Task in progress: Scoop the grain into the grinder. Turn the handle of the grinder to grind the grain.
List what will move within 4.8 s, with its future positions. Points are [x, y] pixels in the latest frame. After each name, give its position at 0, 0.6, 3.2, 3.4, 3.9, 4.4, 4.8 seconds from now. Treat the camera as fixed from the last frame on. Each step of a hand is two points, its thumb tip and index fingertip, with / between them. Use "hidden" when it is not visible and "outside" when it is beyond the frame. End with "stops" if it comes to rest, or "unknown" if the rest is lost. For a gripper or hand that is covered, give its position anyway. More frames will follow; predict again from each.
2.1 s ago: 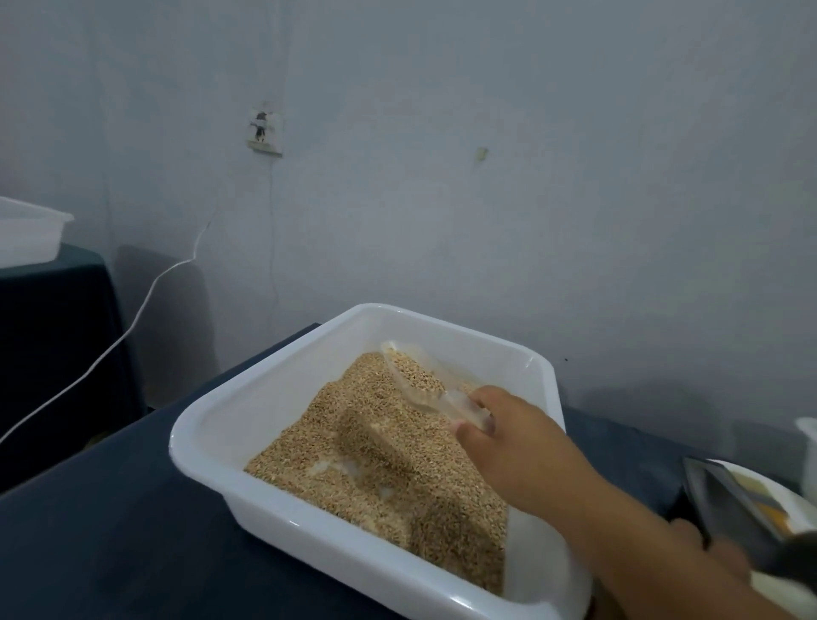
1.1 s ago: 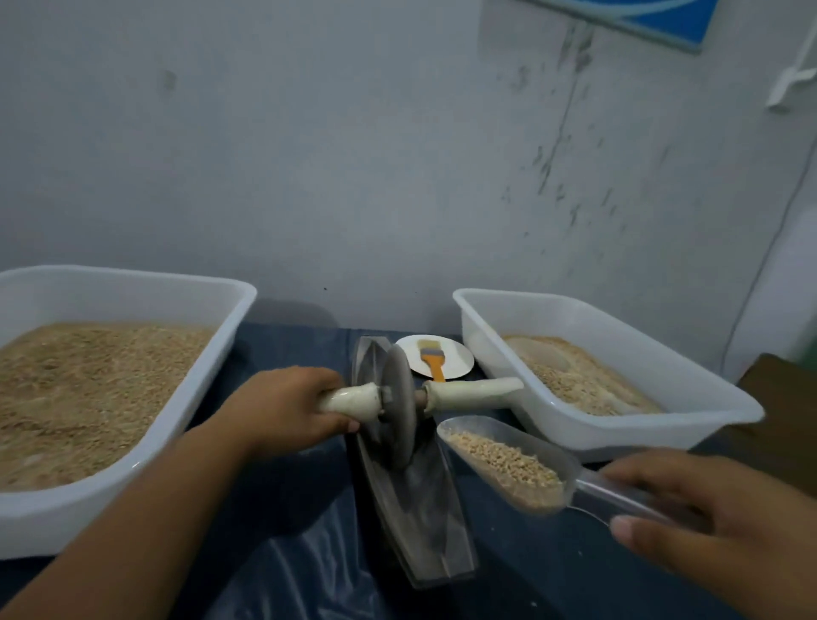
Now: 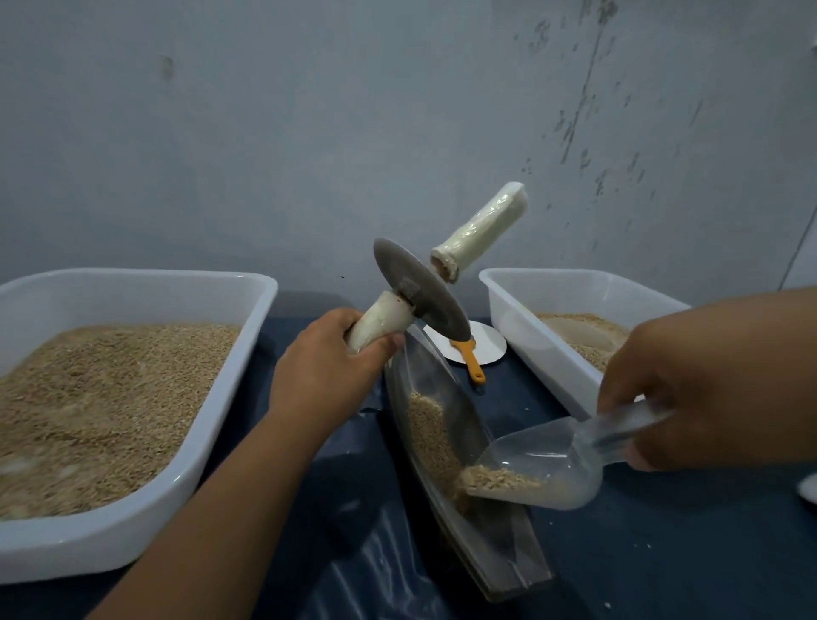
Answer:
clear plastic scoop: [551, 463] [472, 404] [67, 435] stops
metal grinding wheel with white handles: [421, 289] [408, 281] [436, 338] [442, 354] [427, 371] [429, 398] [424, 407]
boat-shaped metal grinder trough: [457, 463] [457, 463] [457, 463] [450, 463] [430, 467] [429, 469] [436, 473]
left hand: [397, 331]/[373, 332] [388, 324]/[363, 332] [412, 373]/[384, 358] [410, 388]/[385, 369] [387, 411]/[376, 381] [387, 427]/[372, 395] [378, 430]/[362, 396]
right hand: [632, 459]/[566, 437] [520, 381]/[488, 365] [434, 428]/[433, 443] [490, 516]/[493, 511] [452, 512]/[446, 483] [454, 523]/[441, 494] [531, 352]/[527, 403]

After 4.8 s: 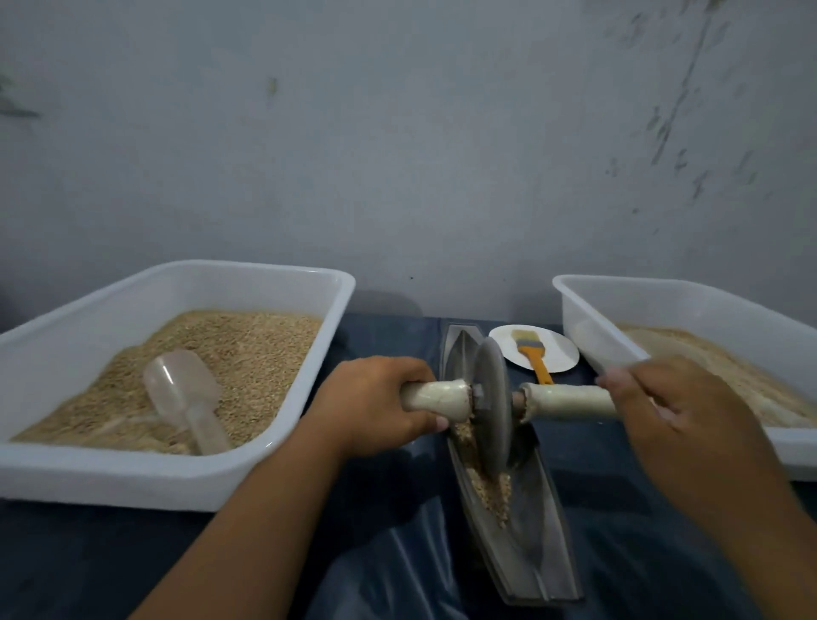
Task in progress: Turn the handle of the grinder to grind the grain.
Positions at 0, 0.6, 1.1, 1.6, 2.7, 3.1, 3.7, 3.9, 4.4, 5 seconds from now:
metal grinding wheel with white handles: [494, 404] [501, 409] [486, 392] [482, 414] [481, 398] [493, 405] [491, 406] [503, 434] [481, 361] [500, 424]
left hand: [446, 422]/[431, 389] [479, 366]/[442, 397] [420, 360]/[404, 347] [383, 416]/[400, 358] [387, 393]/[411, 333] [436, 348]/[408, 363] [404, 399]/[423, 349] [402, 416]/[425, 362] [407, 348]/[410, 327] [407, 406]/[424, 362]
right hand: [612, 357]/[605, 411] [534, 368]/[553, 417] [518, 341]/[527, 380] [519, 363]/[525, 381] [530, 368]/[523, 361] [549, 388]/[539, 368] [532, 375]/[530, 361] [561, 392]/[553, 355] [524, 326]/[537, 362] [557, 411]/[544, 382]

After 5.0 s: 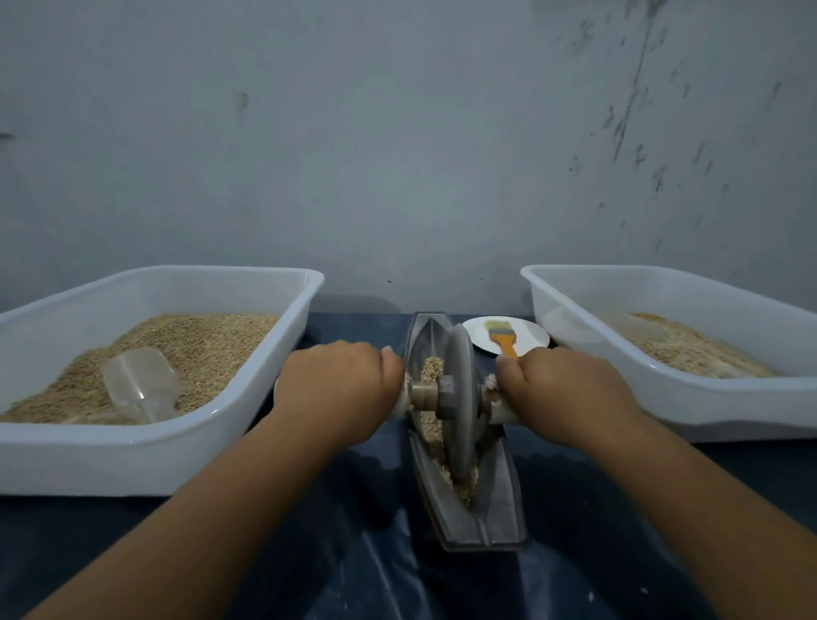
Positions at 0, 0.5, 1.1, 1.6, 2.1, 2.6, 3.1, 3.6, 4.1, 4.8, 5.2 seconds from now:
metal grinding wheel with white handles: [461, 399] [445, 342] [457, 387] [461, 408] [451, 372] [446, 364] [455, 399] [448, 356] [461, 408] [461, 389] [451, 374]
left hand: [367, 385]/[382, 341] [374, 332]/[374, 316] [367, 384]/[383, 334] [358, 405]/[371, 366] [364, 364]/[375, 322] [364, 362]/[374, 318] [356, 392]/[373, 337] [367, 348]/[374, 316] [354, 412]/[372, 349] [371, 383]/[387, 337] [366, 371]/[376, 326]
right hand: [518, 384]/[504, 357] [479, 308]/[496, 340] [522, 376]/[512, 358] [530, 394]/[536, 392] [509, 350]/[519, 354] [499, 340]/[508, 347] [513, 364]/[529, 372] [501, 343]/[509, 340] [509, 358]/[545, 401] [521, 372]/[517, 360] [500, 337]/[522, 362]

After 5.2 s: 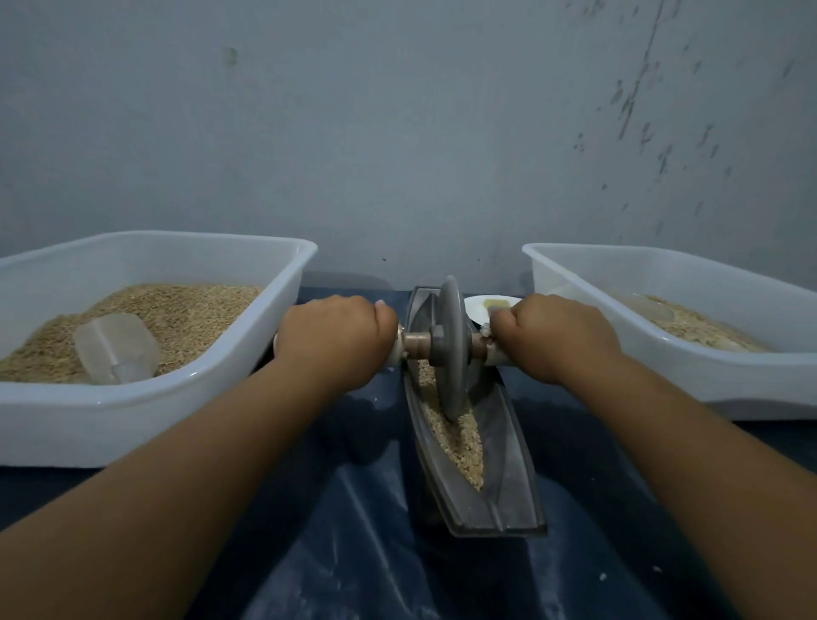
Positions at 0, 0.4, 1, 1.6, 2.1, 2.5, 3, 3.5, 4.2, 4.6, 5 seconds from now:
metal grinding wheel with white handles: [452, 346] [448, 328] [462, 361] [447, 355] [448, 348] [442, 316] [463, 369] [450, 321] [462, 365] [448, 341] [447, 330]
left hand: [362, 342]/[373, 294] [368, 319]/[374, 290] [368, 339]/[385, 287] [358, 353]/[373, 302] [363, 336]/[371, 294] [366, 313]/[368, 291] [364, 360]/[372, 323] [373, 302]/[376, 284] [369, 350]/[381, 310] [368, 329]/[372, 298] [365, 322]/[372, 281]
right hand: [505, 309]/[528, 335] [501, 300]/[521, 326] [523, 329]/[547, 339] [504, 311]/[525, 343] [509, 311]/[533, 329] [490, 279]/[507, 315] [531, 338]/[543, 354] [503, 295]/[516, 323] [536, 342]/[546, 358] [512, 299]/[533, 334] [505, 292]/[521, 330]

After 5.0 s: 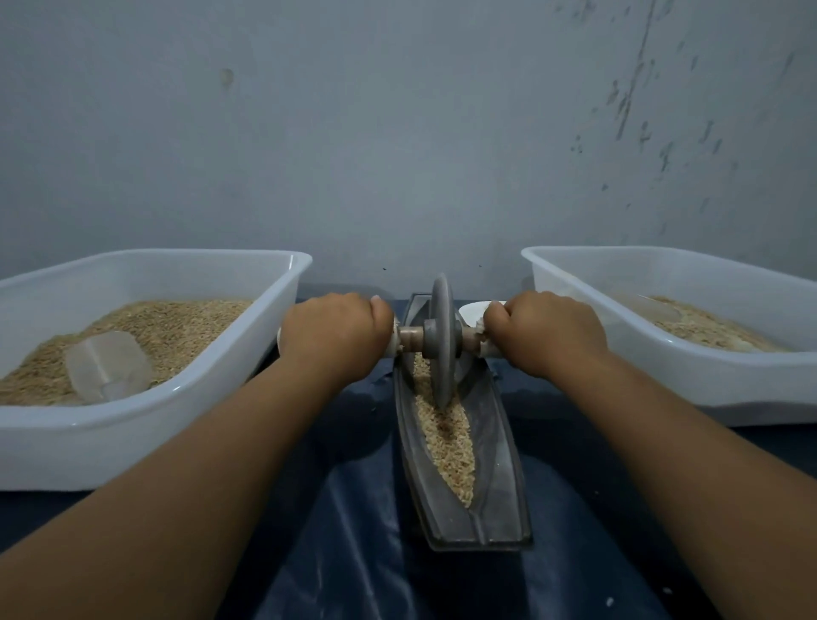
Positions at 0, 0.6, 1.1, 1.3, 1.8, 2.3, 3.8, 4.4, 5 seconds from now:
metal grinding wheel with white handles: [442, 339] [458, 385] [444, 329] [443, 340] [442, 356] [453, 372] [463, 387] [444, 335] [453, 365]
left hand: [357, 333]/[364, 291] [355, 371]/[369, 321] [360, 321]/[366, 290] [355, 331]/[363, 296] [352, 361]/[363, 326] [349, 364]/[366, 314] [361, 368]/[385, 314] [361, 322]/[367, 291] [369, 344]/[382, 294]
right hand: [500, 298]/[518, 336] [519, 335]/[552, 376] [496, 294]/[514, 329] [504, 309]/[521, 332] [527, 341]/[511, 330] [514, 330]/[541, 344] [516, 337]/[535, 391] [486, 289]/[501, 319] [503, 314]/[537, 357]

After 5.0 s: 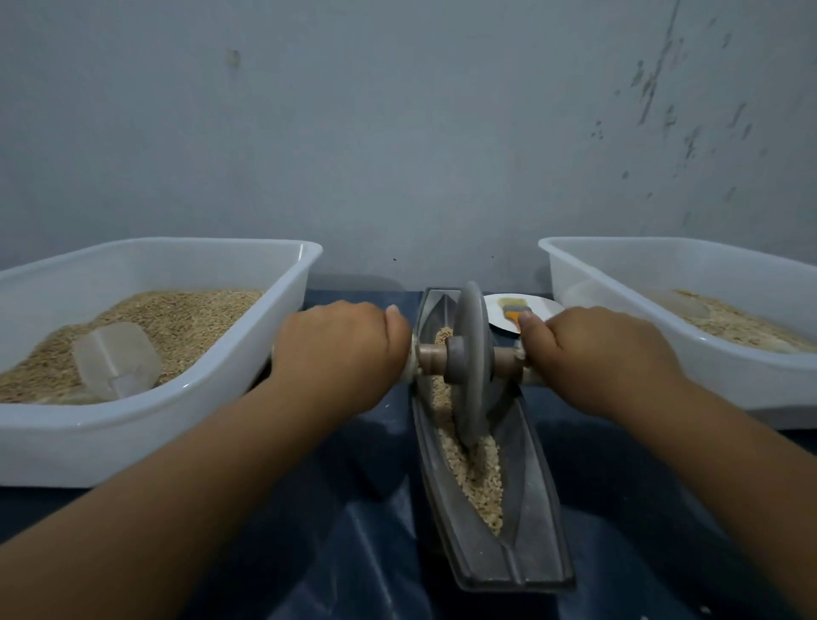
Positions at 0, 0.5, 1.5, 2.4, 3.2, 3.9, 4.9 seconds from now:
metal grinding wheel with white handles: [471, 362] [478, 385] [470, 360] [457, 324] [475, 370] [474, 375] [452, 328]
left hand: [383, 338]/[397, 287] [355, 393]/[385, 319] [375, 346]/[391, 293] [378, 305]/[384, 271] [383, 343]/[398, 291] [366, 363]/[383, 318] [373, 319]/[375, 293]
right hand: [524, 309]/[559, 355] [538, 325]/[559, 360] [535, 310]/[556, 348] [514, 282]/[535, 327] [542, 321]/[567, 371] [543, 327]/[569, 356] [506, 284]/[530, 329]

